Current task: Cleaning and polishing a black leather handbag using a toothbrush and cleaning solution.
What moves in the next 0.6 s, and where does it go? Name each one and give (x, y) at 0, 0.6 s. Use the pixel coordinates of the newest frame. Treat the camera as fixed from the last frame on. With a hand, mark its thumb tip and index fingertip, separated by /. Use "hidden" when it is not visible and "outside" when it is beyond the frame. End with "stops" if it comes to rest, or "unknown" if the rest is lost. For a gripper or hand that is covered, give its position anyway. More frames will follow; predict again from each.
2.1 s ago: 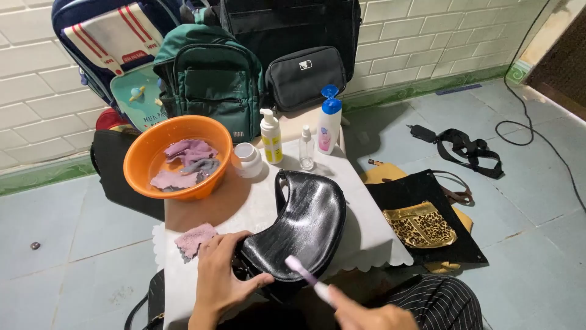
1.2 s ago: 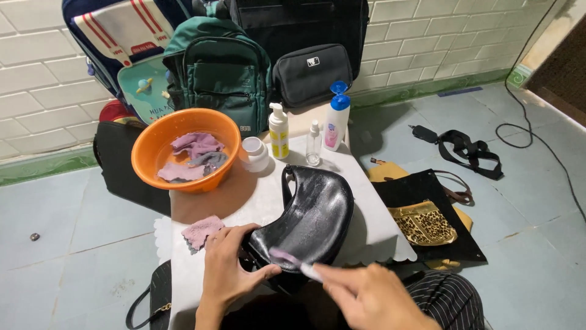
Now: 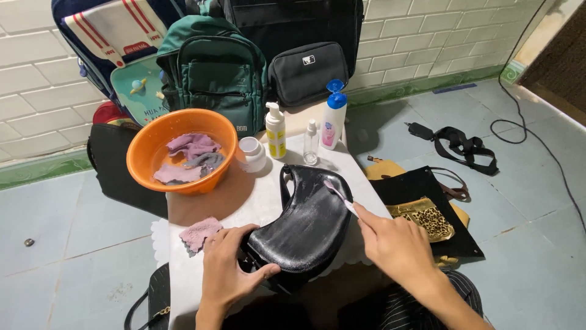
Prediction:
purple and white toothbrush: (351, 207) (349, 249)
right hand: (359, 236)/(344, 220) (377, 270)/(357, 255)

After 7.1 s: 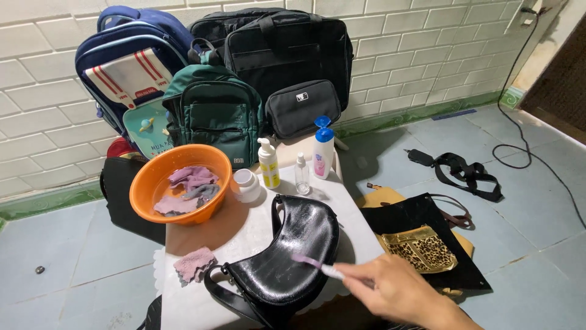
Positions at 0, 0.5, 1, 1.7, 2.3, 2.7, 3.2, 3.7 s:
purple and white toothbrush: (331, 271) (318, 266) (310, 239) (334, 234) (358, 244) (294, 297) (309, 285) (301, 231)
right hand: (354, 275)/(340, 265) (341, 265)/(326, 257) (327, 237)/(317, 232) (345, 254)/(327, 244) (379, 273)/(364, 254) (321, 300)/(302, 288) (331, 279)/(313, 271) (317, 234)/(311, 228)

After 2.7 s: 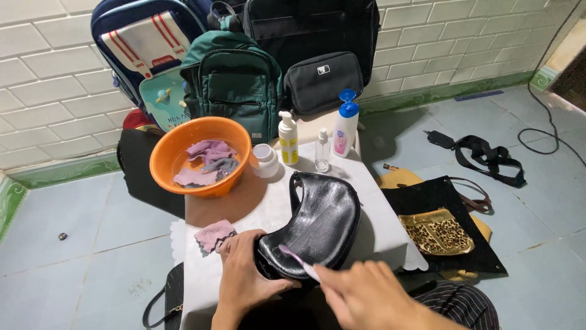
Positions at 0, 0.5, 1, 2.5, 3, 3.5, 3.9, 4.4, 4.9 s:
purple and white toothbrush: (311, 270) (326, 259) (318, 206) (327, 199) (328, 209) stops
right hand: (338, 274)/(319, 262) (349, 254)/(331, 246) (334, 210)/(329, 204) (338, 213)/(333, 199) (342, 222)/(334, 207) (338, 221)/(330, 208) (341, 221)/(333, 205) stops

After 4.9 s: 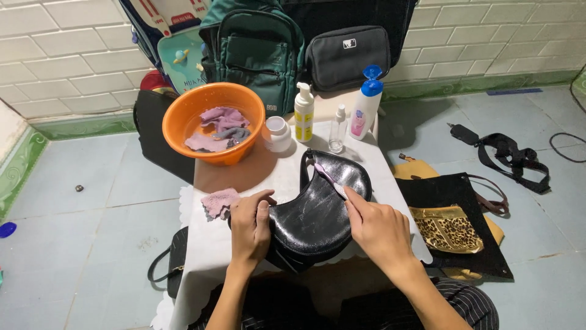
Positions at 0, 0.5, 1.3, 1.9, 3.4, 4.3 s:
purple and white toothbrush: (339, 189) (350, 206) (342, 203) (348, 212) (365, 184) (351, 217)
left hand: (264, 201)/(276, 191) (262, 200)/(276, 202) (264, 198)/(275, 204) (268, 203)/(268, 187) (267, 211)/(268, 203) (265, 211)/(264, 211)
right hand: (352, 205)/(347, 191) (366, 221)/(357, 209) (356, 221)/(349, 206) (365, 228)/(354, 214) (379, 199)/(372, 185) (374, 234)/(354, 218)

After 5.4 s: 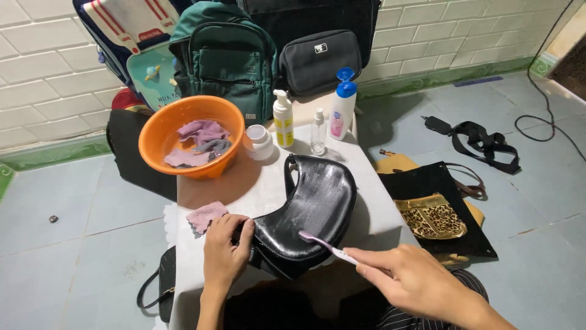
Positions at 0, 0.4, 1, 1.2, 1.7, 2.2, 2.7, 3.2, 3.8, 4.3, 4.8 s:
purple and white toothbrush: (341, 254) (240, 145) (216, 142) (216, 123) (256, 136) (362, 179) (358, 183) (353, 177) stops
black leather handbag: (306, 214) (307, 223) (305, 228) (305, 224) (305, 218) (298, 221) (295, 228) stops
wet pink and grey cloth: (204, 134) (204, 134) (204, 134) (204, 134) (204, 134) (204, 134) (204, 134) (199, 142) (175, 128) (176, 133) (186, 137)
left hand: (251, 223)/(250, 224) (250, 225)/(248, 225) (246, 227)/(243, 226) (247, 227)/(243, 226) (247, 227)/(245, 224) (228, 221)/(223, 233) (190, 143)/(193, 136) (192, 131)/(191, 130) (192, 133)/(178, 130) (167, 139)/(179, 133) (174, 145)/(173, 148)
right hand: (364, 268)/(345, 257) (245, 151)/(240, 147) (222, 142)/(218, 142) (225, 129)/(217, 122) (267, 135)/(258, 137) (371, 186)/(375, 191) (363, 192)/(370, 188) (381, 187)/(390, 170) (191, 147)/(188, 143) (193, 140)/(198, 147) (204, 135)/(192, 129)

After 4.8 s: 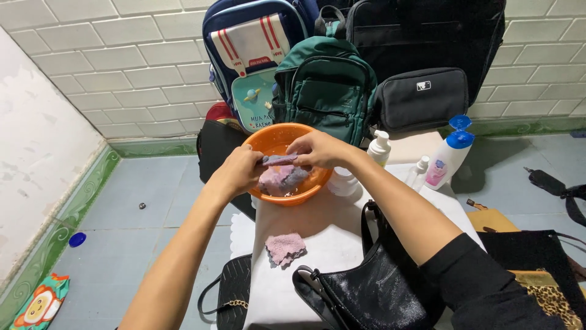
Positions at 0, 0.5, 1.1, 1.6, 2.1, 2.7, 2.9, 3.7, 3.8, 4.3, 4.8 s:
wet pink and grey cloth: (278, 160) (275, 153) (273, 162) (277, 159) (270, 152) hidden hidden (258, 146) (254, 142) (231, 149) (322, 267)
left hand: (266, 166)/(263, 168) (276, 132)/(281, 142) (276, 162)/(280, 163) (279, 160)/(282, 165) (268, 152)/(274, 150) (244, 137)/(268, 144) (249, 141)/(265, 143) (270, 141)/(263, 131) (259, 139)/(259, 130) (234, 144)/(227, 140) (305, 270)/(303, 231)
right hand: (298, 163)/(286, 154) (272, 155)/(267, 152) (286, 156)/(282, 154) (287, 163)/(287, 160) (265, 138)/(256, 126) (276, 117)/(274, 136) (267, 125)/(270, 149) (258, 113)/(252, 138) (255, 115)/(249, 134) (284, 134)/(268, 112) (339, 285)/(333, 274)

